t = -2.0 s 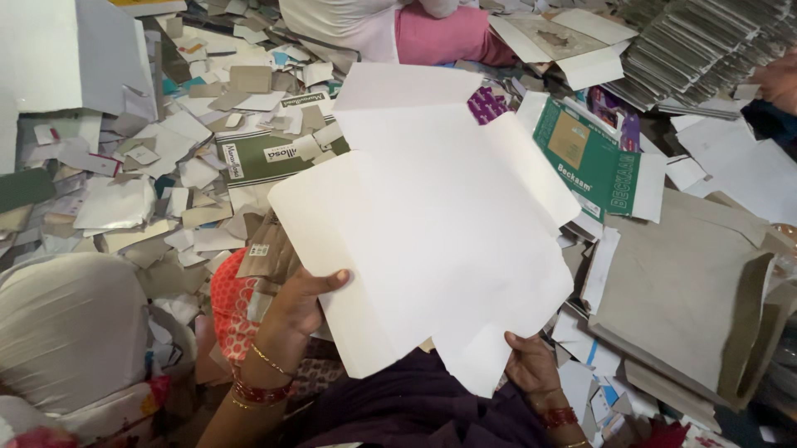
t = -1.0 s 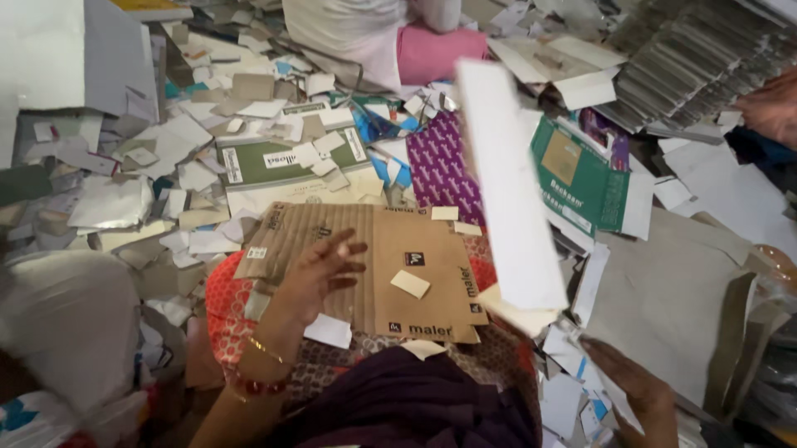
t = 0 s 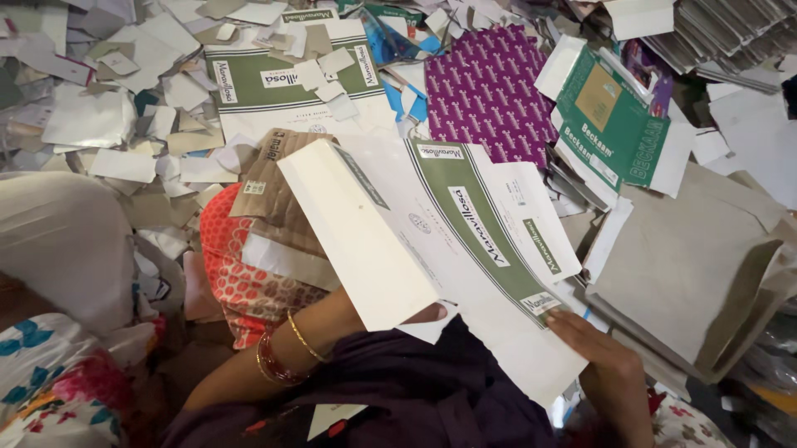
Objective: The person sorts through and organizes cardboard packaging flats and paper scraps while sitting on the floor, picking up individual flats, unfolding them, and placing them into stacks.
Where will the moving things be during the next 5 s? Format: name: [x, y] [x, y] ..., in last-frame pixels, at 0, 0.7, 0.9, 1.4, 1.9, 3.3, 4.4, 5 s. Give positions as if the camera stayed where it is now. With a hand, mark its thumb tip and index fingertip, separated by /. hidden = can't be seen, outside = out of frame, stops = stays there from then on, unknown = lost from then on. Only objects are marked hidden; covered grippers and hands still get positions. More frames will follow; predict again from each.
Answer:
large white Maravillosa carton flat with green band: [448, 249] [452, 246] [454, 244] [457, 280] [477, 280] [530, 304] [501, 303] [527, 294]
left hand: [450, 318]/[456, 301] [417, 312]/[433, 285] [398, 294]/[407, 258] [354, 210]/[342, 166] [374, 220]/[368, 205] [421, 244]/[422, 233] [332, 289]/[345, 288] [361, 273]/[367, 260]
right hand: [576, 345]/[552, 319] [585, 347]/[556, 317] [586, 346]/[562, 321] [603, 366]/[593, 344] [604, 359]/[593, 340] [696, 351]/[700, 335] [714, 346]/[741, 320] [715, 327]/[759, 309]

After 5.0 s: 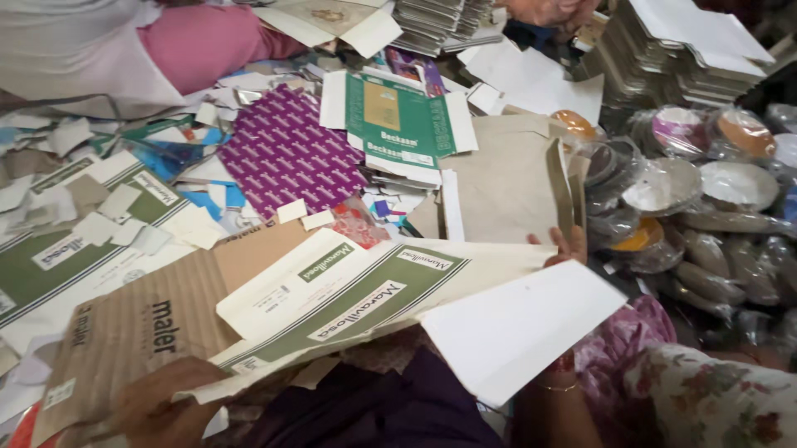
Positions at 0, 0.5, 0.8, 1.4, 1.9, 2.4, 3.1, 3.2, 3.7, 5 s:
large white Maravillosa carton flat with green band: [386, 317] [320, 242] [313, 203] [345, 213] [428, 171] [372, 186] [65, 272] outside outside outside
left hand: [229, 395]/[229, 379] [155, 358]/[144, 345] [84, 357]/[79, 339] [104, 318]/[105, 303] [247, 333]/[227, 306] [249, 325]/[268, 320] [104, 373]/[111, 367] [14, 403]/[47, 383] outside outside
right hand: [529, 256]/[547, 224] [491, 276]/[506, 227] [520, 280]/[517, 245] [514, 290]/[509, 281] [537, 279]/[541, 261] [525, 291]/[524, 263] [410, 279]/[405, 282] [384, 302]/[381, 294] [379, 302]/[373, 295] [358, 296]/[357, 288]

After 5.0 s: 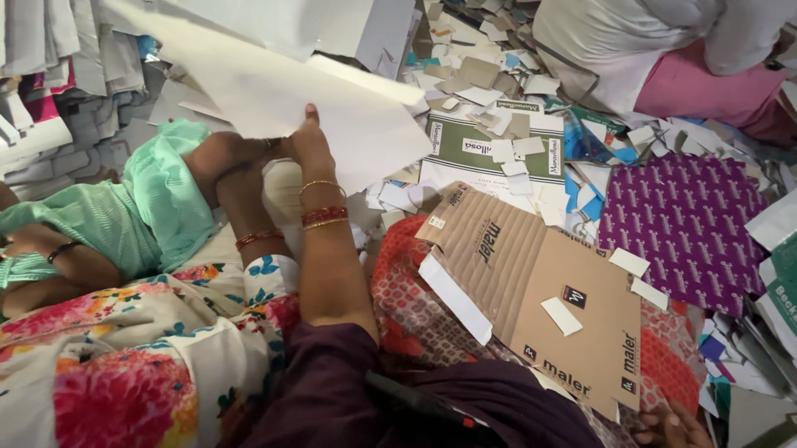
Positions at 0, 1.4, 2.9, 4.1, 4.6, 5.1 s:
large white Maravillosa carton flat with green band: [293, 100] [301, 138] stops
left hand: [309, 100]/[310, 129] [370, 170]/[354, 156] outside outside [560, 251]/[571, 243] [425, 208]/[417, 210]
right hand: [661, 384]/[658, 372] [682, 437]/[680, 422] outside outside outside outside

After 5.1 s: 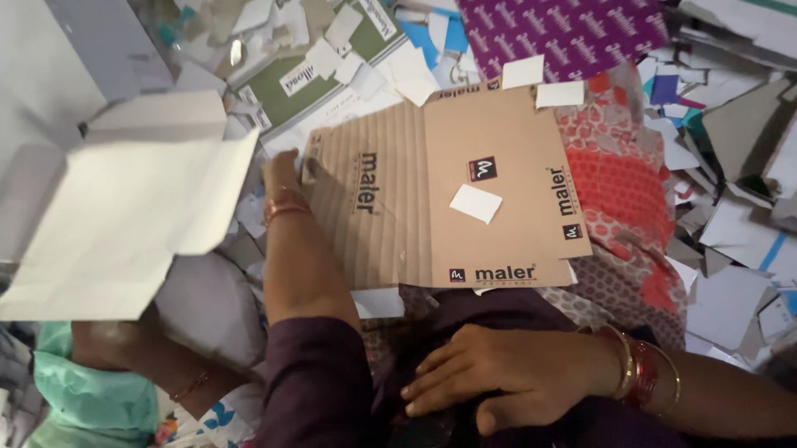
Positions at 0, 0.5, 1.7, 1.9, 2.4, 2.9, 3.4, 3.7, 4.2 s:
white and green Maravillosa carton flat with cream inside: [324, 81] [336, 82] hidden outside [481, 253] [486, 235] [497, 268] [483, 254] [483, 245]
left hand: [301, 152]/[298, 158] [294, 135]/[283, 146] [116, 291]/[141, 312] [352, 325]/[357, 334] [443, 343]/[448, 306] [500, 326]/[528, 287] [500, 331]/[511, 335] [507, 333]/[504, 348] [513, 340]/[508, 356]
right hand: [485, 437]/[414, 409] [481, 413]/[414, 395] outside/[508, 390] [747, 398]/outside [607, 332]/[620, 270] [584, 331]/[591, 281] [644, 380]/[626, 347] [678, 326]/[668, 289] [641, 305]/[602, 267]

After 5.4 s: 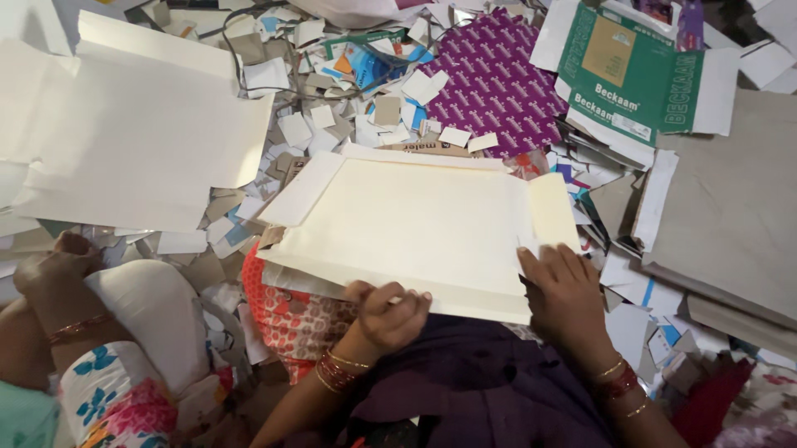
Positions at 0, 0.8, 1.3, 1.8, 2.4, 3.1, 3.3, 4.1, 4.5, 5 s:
white and green Maravillosa carton flat with cream inside: [417, 230] [468, 227] [490, 243] [525, 241] [518, 282] [511, 260] [514, 252] [524, 264] [496, 262] [501, 261]
small white cardboard scrap: hidden hidden hidden hidden hidden hidden hidden [383, 233] [391, 223] [401, 234]
left hand: [428, 298]/[423, 304] [426, 300]/[434, 260] [403, 288]/[405, 290] [454, 308]/[459, 298] [398, 237]/[388, 228] [414, 243]/[397, 252] [386, 277]/[378, 270] [420, 305]/[413, 320] [434, 298]/[423, 314] [434, 309]/[429, 318]
right hand: [530, 288]/[523, 250] [583, 259]/[585, 234] [633, 313]/[603, 276] [546, 353]/[528, 311] [564, 370]/[545, 344] [645, 327]/[609, 304] [661, 325]/[636, 296] [658, 367]/[657, 321] [577, 391]/[556, 332] [524, 372]/[511, 333]

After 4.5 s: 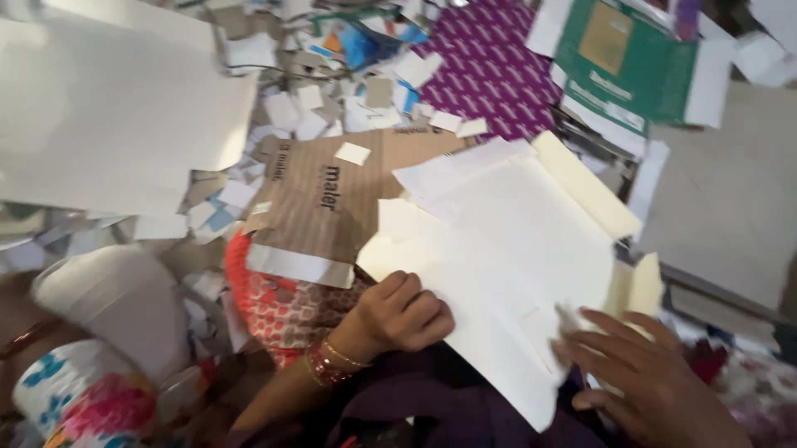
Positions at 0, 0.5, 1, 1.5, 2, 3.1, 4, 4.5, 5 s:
white and green Maravillosa carton flat with cream inside: [504, 261] [508, 260] [508, 271] [503, 266] [511, 246] [511, 246] [508, 253] [666, 217] [623, 266]
small white cardboard scrap: [398, 218] [402, 230] [405, 233] [414, 227] [402, 229] [352, 186] stops
left hand: [437, 296]/[426, 312] [436, 307]/[431, 316] [437, 303]/[429, 315] [462, 326]/[445, 334] [454, 323]/[442, 332] [458, 319]/[446, 328] [443, 283]/[449, 280] [420, 211]/[399, 188] [432, 224]/[421, 235]
right hand: [577, 394]/[559, 334] [526, 373]/[513, 332] [577, 371]/[582, 372] [563, 319]/[541, 301] [441, 258]/[424, 228] [424, 257]/[407, 218] [574, 357]/[551, 317] [727, 336]/[743, 312] [744, 328]/[759, 305]

